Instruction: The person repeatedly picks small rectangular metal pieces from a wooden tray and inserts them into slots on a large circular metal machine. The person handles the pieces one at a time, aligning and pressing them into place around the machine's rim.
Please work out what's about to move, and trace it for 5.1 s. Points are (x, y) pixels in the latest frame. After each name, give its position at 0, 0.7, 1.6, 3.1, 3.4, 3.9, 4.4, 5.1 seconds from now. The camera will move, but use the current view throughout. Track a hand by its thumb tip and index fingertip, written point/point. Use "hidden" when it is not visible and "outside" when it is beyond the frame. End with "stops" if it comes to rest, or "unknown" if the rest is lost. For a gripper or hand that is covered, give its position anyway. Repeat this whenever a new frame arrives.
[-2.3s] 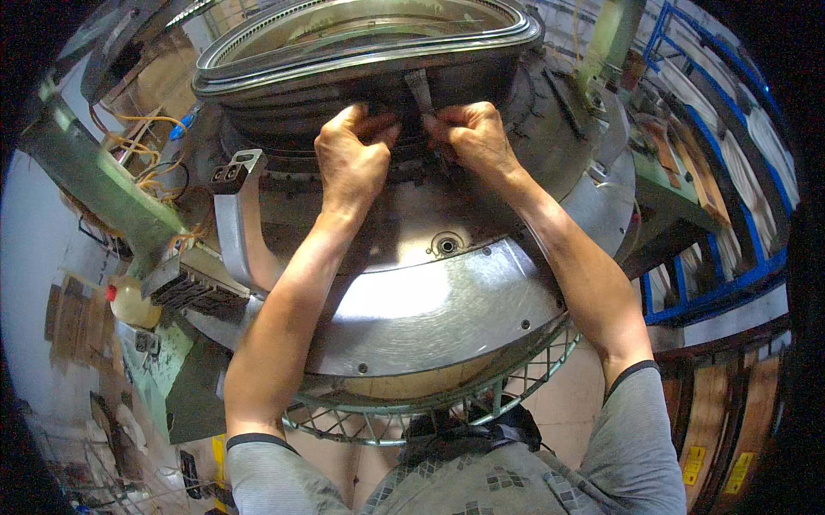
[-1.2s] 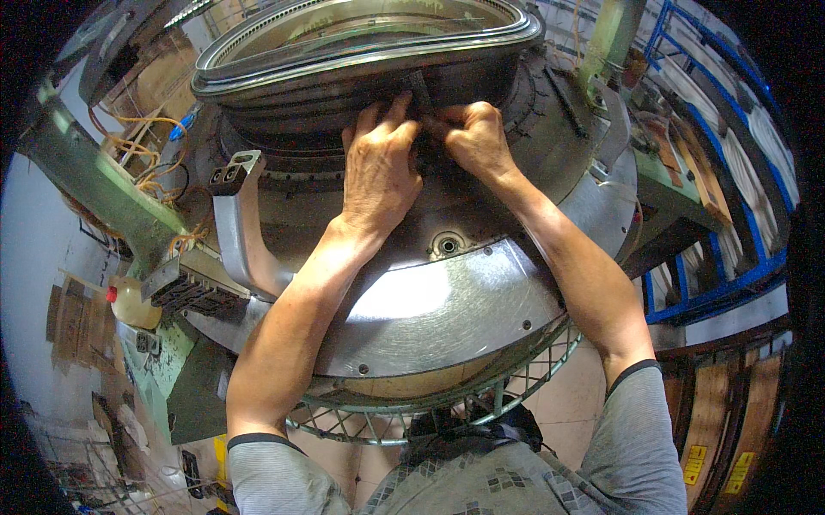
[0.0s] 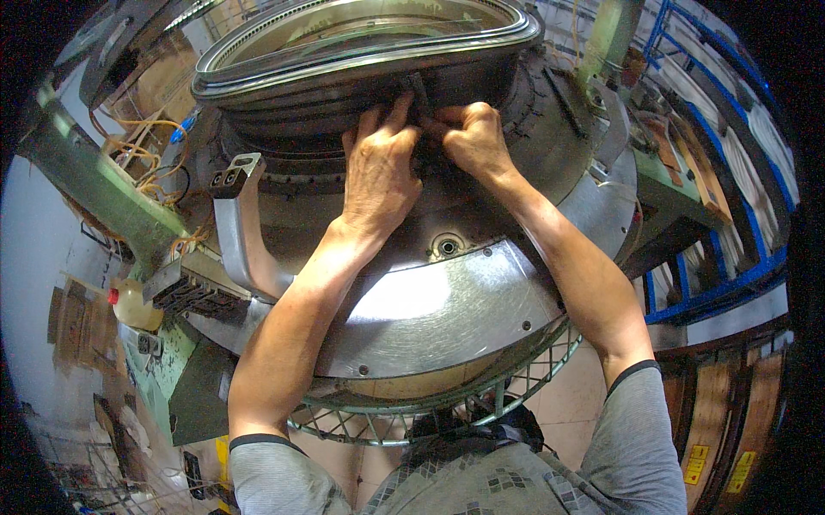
left hand: (400, 164)/(415, 134) (396, 164)/(418, 136) (398, 171)/(417, 141) (394, 172)/(416, 144) (397, 169)/(414, 146) (394, 175)/(408, 153) (386, 162)/(399, 142) (389, 154)/(415, 117)
right hand: (438, 129)/(430, 124) (442, 130)/(433, 125) (444, 132)/(441, 131) (440, 131)/(438, 128) (439, 128)/(434, 122) (435, 127)/(436, 120) (436, 133)/(444, 134) (436, 133)/(436, 126)

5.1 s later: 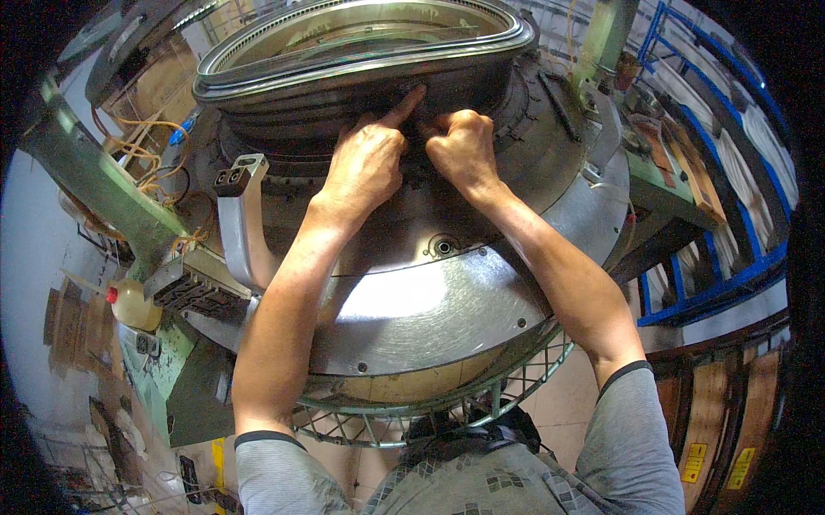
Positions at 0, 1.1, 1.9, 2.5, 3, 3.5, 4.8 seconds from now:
bundle of thin metal needles: (418, 109) (414, 121) (419, 127) (413, 107) (413, 107) hidden hidden
left hand: (388, 155)/(414, 119) (364, 151)/(412, 90) (366, 152)/(390, 140) (363, 129)/(359, 130) (370, 133)/(395, 102) (371, 148)/(393, 106) (620, 160)/(630, 144)
right hand: (435, 135)/(434, 128) (410, 148)/(427, 159) (431, 162)/(442, 165) (406, 118)/(427, 116) (406, 115)/(427, 110) (418, 108)/(410, 105) (650, 299)/(644, 297)

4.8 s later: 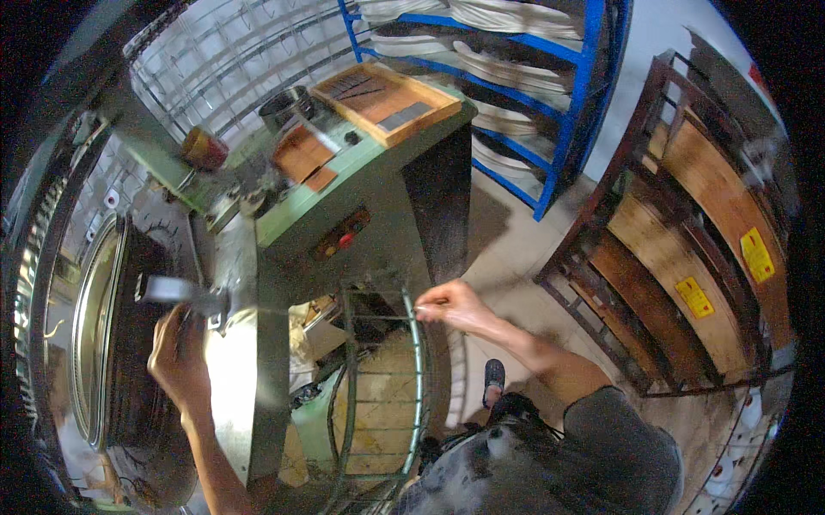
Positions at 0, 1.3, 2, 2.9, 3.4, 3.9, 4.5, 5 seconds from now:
bundle of thin metal needles: (361, 91) (347, 80) (351, 79) (338, 69) (355, 62) (351, 61) (385, 36) (491, 207)
left hand: (190, 327)/(181, 305) (338, 94)/(334, 88) (340, 95)/(335, 93) (338, 75)/(331, 72) (344, 70)/(336, 68) (350, 67)/(343, 60) (398, 60)/(384, 54) (489, 236)/(475, 227)
right hand: (417, 307)/(413, 307) (364, 100)/(363, 100) (367, 96)/(364, 95) (370, 101)/(371, 100) (375, 73)/(377, 74) (374, 84)/(379, 83) (402, 91)/(403, 100) (464, 221)/(453, 206)

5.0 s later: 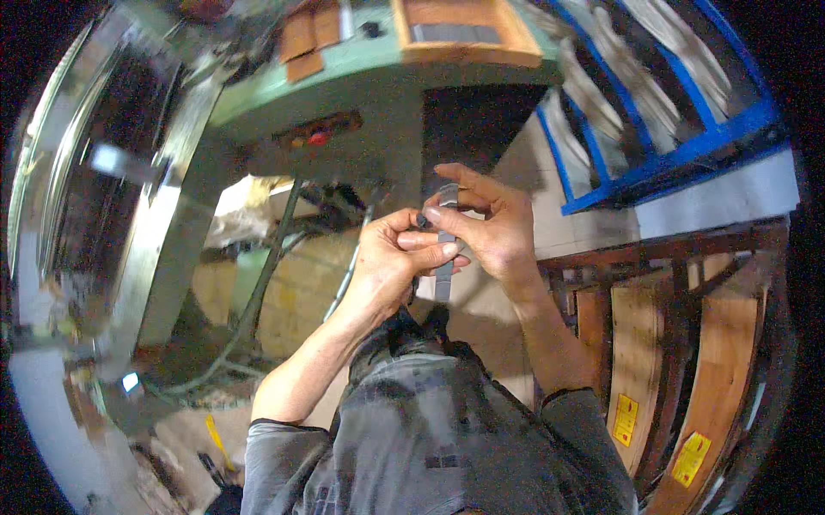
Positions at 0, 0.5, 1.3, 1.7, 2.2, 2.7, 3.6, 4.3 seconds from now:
bundle of thin metal needles: (446, 245) (329, 345) (190, 386) (196, 386) (185, 380) (186, 374) (196, 359) (196, 379)
left hand: (452, 247)/(448, 222) (329, 346)/(327, 327) (193, 390)/(192, 375) (198, 391)/(196, 376) (187, 388)/(186, 375) (189, 377)/(187, 366) (197, 371)/(198, 354) (214, 395)/(207, 378)
right hand: (433, 212)/(437, 181) (317, 297)/(318, 304) (173, 368)/(183, 364) (175, 366)/(186, 366) (172, 363)/(180, 361) (169, 353)/(181, 359) (183, 346)/(186, 341) (178, 367)/(183, 360)

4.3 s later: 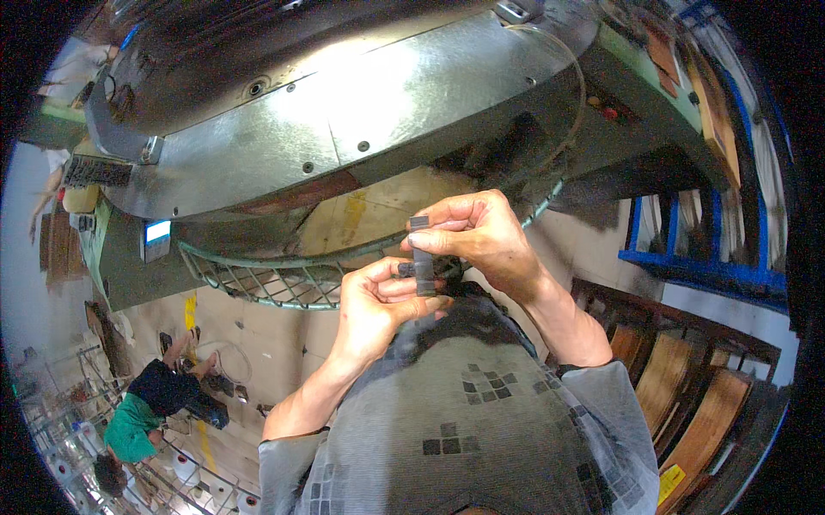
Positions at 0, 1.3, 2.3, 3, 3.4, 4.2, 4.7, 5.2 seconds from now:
bundle of thin metal needles: (424, 268) (440, 301) (424, 294) (418, 284) (395, 235) (404, 266) (408, 282) (406, 287)
left hand: (437, 299)/(429, 271) (441, 329)/(439, 296) (427, 320)/(421, 291) (423, 308)/(415, 280) (408, 255)/(394, 226) (419, 296)/(413, 261) (419, 310)/(412, 272) (418, 313)/(409, 275)
right hand: (419, 239)/(413, 232) (442, 269)/(438, 258) (429, 256)/(432, 247) (423, 248)/(417, 242) (379, 207)/(375, 203) (387, 236)/(387, 222) (390, 243)/(388, 231) (386, 244)/(385, 234)

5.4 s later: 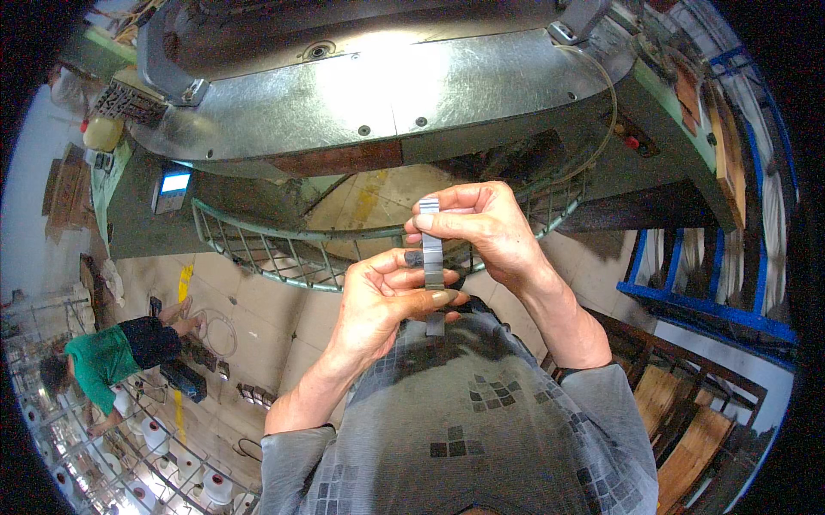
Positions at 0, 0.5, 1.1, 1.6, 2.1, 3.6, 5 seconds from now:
bundle of thin metal needles: (433, 265) (428, 222) (431, 221) (473, 340) (477, 385) (453, 376) outside
left hand: (441, 292)/(436, 255) (435, 231)/(430, 214) (435, 219)/(437, 202) (481, 347)/(480, 328) (483, 386)/(478, 364) (460, 379)/(454, 354) outside
right hand: (423, 219)/(419, 211) (421, 184)/(415, 177) (423, 191)/(418, 191) (469, 312)/(462, 302) (469, 355)/(462, 350) (439, 348)/(435, 339) outside

